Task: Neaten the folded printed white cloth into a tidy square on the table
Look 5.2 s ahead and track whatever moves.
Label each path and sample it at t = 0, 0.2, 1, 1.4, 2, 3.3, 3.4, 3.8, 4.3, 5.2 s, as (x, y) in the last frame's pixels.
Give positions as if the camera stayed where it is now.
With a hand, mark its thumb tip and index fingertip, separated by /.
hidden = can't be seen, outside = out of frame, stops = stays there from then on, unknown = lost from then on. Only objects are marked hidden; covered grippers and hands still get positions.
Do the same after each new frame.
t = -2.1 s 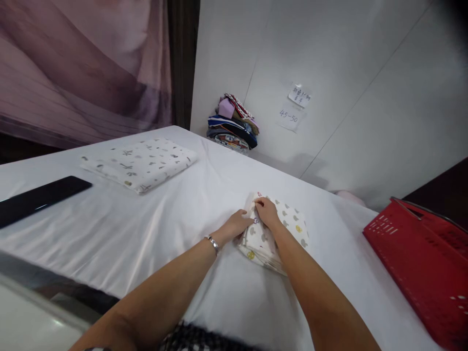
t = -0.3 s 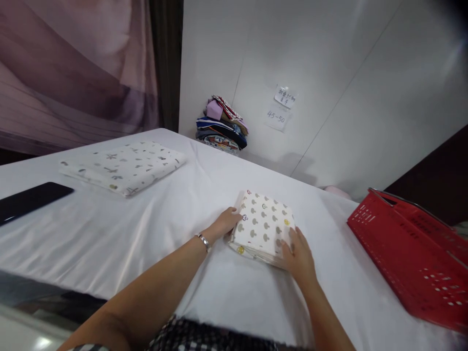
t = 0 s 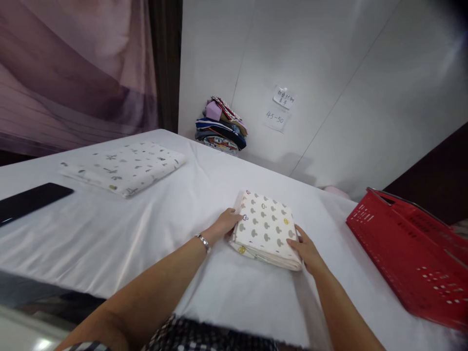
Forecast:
folded white cloth with grey boat print: (265, 229) (277, 229) stops
left hand: (246, 217)/(237, 212) (262, 238)/(255, 225) (240, 211)/(238, 204) (246, 208)/(247, 200) (248, 209)/(251, 200) (244, 207)/(248, 208) (243, 207)/(248, 208) (242, 206)/(248, 206) (248, 204)/(249, 205) (249, 204)/(250, 202)
right hand: (291, 237)/(296, 224) (306, 230)/(308, 216) (264, 251)/(263, 230) (264, 255)/(264, 233) (265, 254)/(266, 235) (265, 254)/(266, 235) (265, 254)/(265, 235) (265, 255)/(265, 235) (258, 222)/(262, 207) (253, 216)/(255, 204)

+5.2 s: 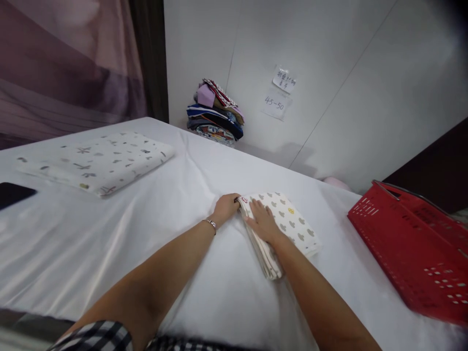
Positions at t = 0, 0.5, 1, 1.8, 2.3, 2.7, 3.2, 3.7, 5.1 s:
folded white cloth with grey boat print: (279, 229) (274, 230) (274, 230) (278, 227) (273, 231) (276, 229) (275, 229) (261, 227) (259, 218)
left hand: (245, 201)/(246, 198) (238, 202)/(242, 201) (238, 202)/(241, 201) (236, 201)/(240, 191) (237, 238)/(237, 229) (255, 236)/(258, 222) (249, 222)/(251, 216) (239, 209)/(236, 194) (249, 208)/(248, 205)
right hand: (249, 214)/(252, 200) (266, 203)/(267, 196) (271, 206)/(273, 198) (268, 269)/(263, 246) (300, 276)/(289, 256) (268, 258)/(271, 235) (293, 276)/(291, 255) (294, 259)/(297, 242) unknown

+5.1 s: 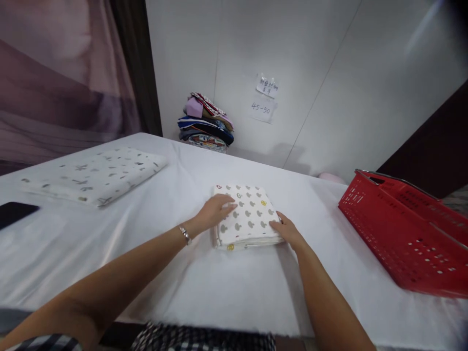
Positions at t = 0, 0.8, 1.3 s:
left hand: (235, 206)/(236, 204) (228, 243)/(233, 239) (226, 241)/(230, 239)

